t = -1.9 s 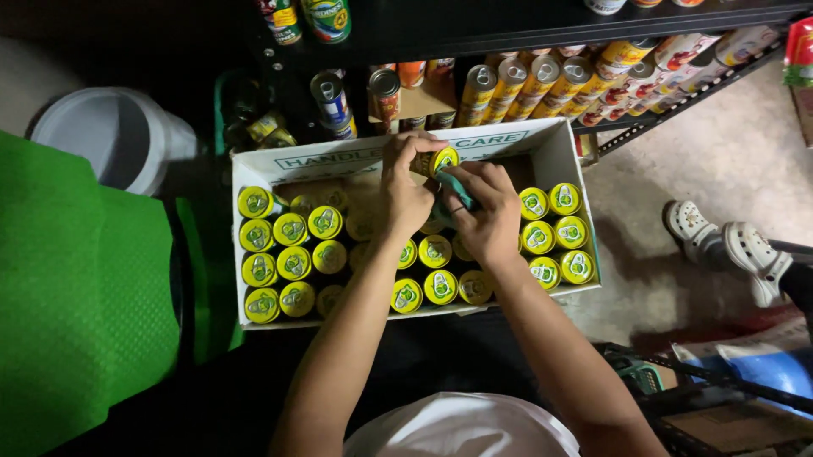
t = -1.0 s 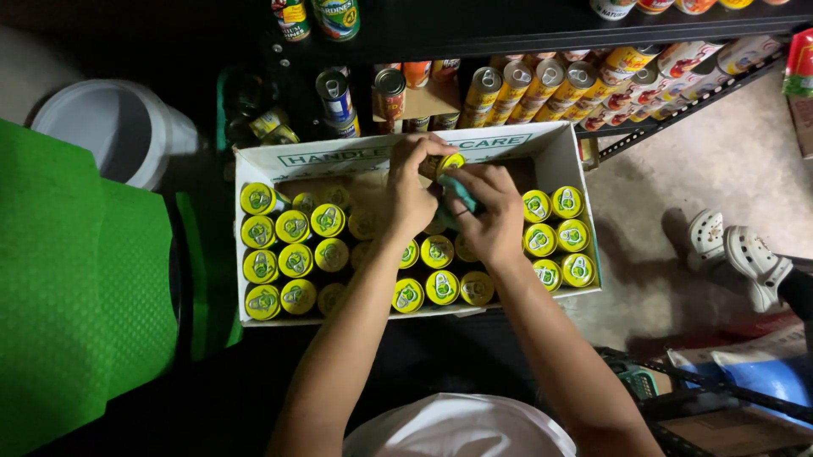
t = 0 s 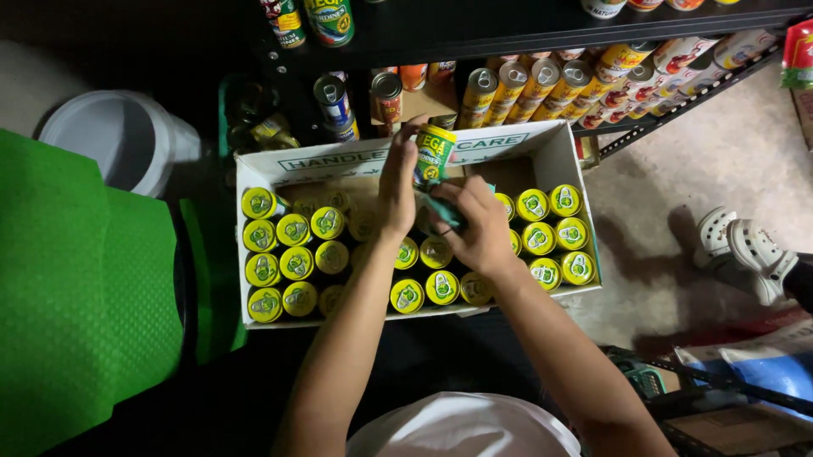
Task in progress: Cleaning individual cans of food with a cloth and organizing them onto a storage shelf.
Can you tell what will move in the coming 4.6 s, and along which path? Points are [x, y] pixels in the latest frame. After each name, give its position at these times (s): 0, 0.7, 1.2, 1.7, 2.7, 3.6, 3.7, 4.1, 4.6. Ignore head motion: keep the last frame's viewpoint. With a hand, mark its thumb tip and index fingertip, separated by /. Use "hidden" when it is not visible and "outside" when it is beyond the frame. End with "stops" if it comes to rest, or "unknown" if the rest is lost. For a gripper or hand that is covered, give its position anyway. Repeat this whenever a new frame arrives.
green sardine can with yellow lid: [433, 154] [427, 142] [430, 148] [430, 150] [458, 155] outside outside outside hidden
teal cloth: [443, 207] [458, 200] [467, 194] [466, 195] [484, 232] stops
left hand: [421, 139]/[439, 115] [424, 134]/[406, 106] [430, 148]/[417, 119] [431, 148]/[418, 120] [460, 158]/[449, 129] [405, 23]/outside [392, 39]/outside [390, 68]/[373, 11] [363, 156]/[356, 122]
right hand: [430, 214]/[433, 190] [447, 193]/[454, 177] [457, 184]/[460, 173] [456, 185]/[458, 176] [482, 184]/[493, 165] outside outside outside outside

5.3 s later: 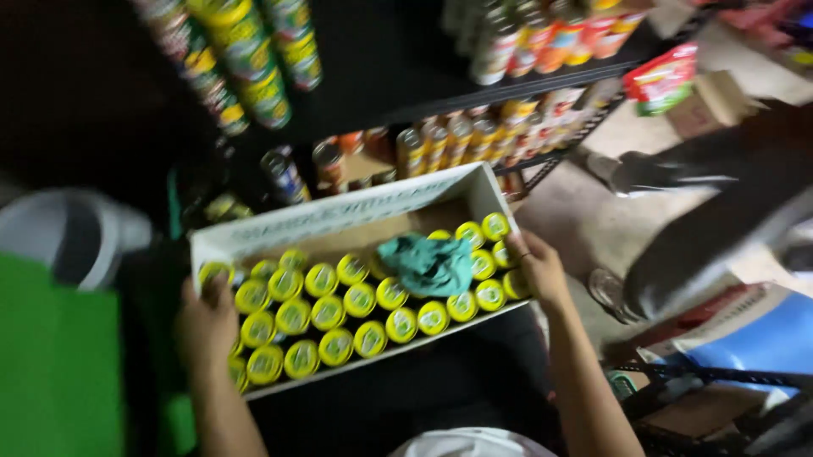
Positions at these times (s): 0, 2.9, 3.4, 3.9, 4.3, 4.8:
white cardboard box of cans: [362, 282] [380, 223] [392, 211] [366, 239] [369, 244] [342, 279]
green plastic crate with yellow sticker: hidden hidden hidden [518, 373] [518, 373] [496, 419]
right hand: [507, 237]/[506, 237] [543, 199]/[541, 200] [549, 175]/[550, 192] [540, 196]/[535, 208] [561, 215]/[545, 227] outside/[509, 456]

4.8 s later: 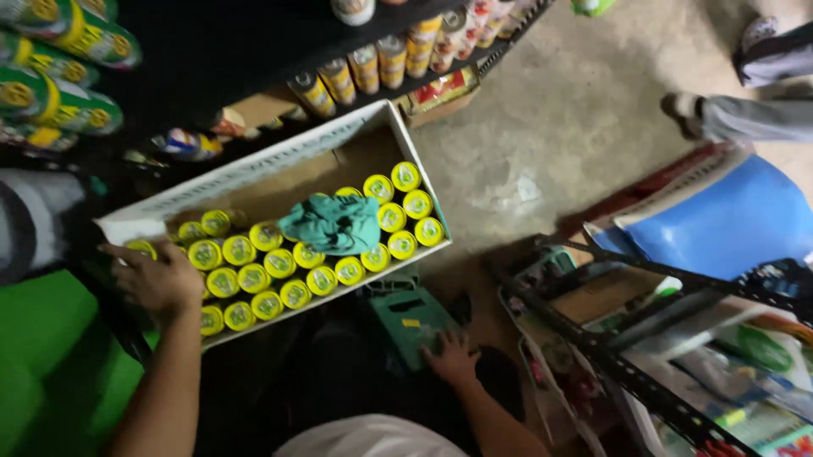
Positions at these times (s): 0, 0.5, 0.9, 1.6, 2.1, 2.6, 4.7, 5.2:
white cardboard box of cans: [282, 226] [284, 214] [293, 205] [285, 211] [295, 225] [276, 224] [352, 201] [352, 201]
green plastic crate with yellow sticker: [414, 324] [415, 319] [418, 334] [443, 337] [438, 369] [451, 371] [727, 144] [660, 209]
left hand: [161, 243]/[103, 248] [159, 238]/[106, 240] [161, 230]/[107, 228] [159, 228]/[105, 233] [176, 231]/[117, 232] [158, 238]/[145, 249] unknown
right hand: [421, 352]/[440, 334] [396, 335]/[411, 311] [389, 316]/[405, 315] [410, 315]/[426, 313] [405, 348]/[425, 357] [432, 341]/[450, 349] [700, 162]/[689, 198] [663, 214]/[644, 241]

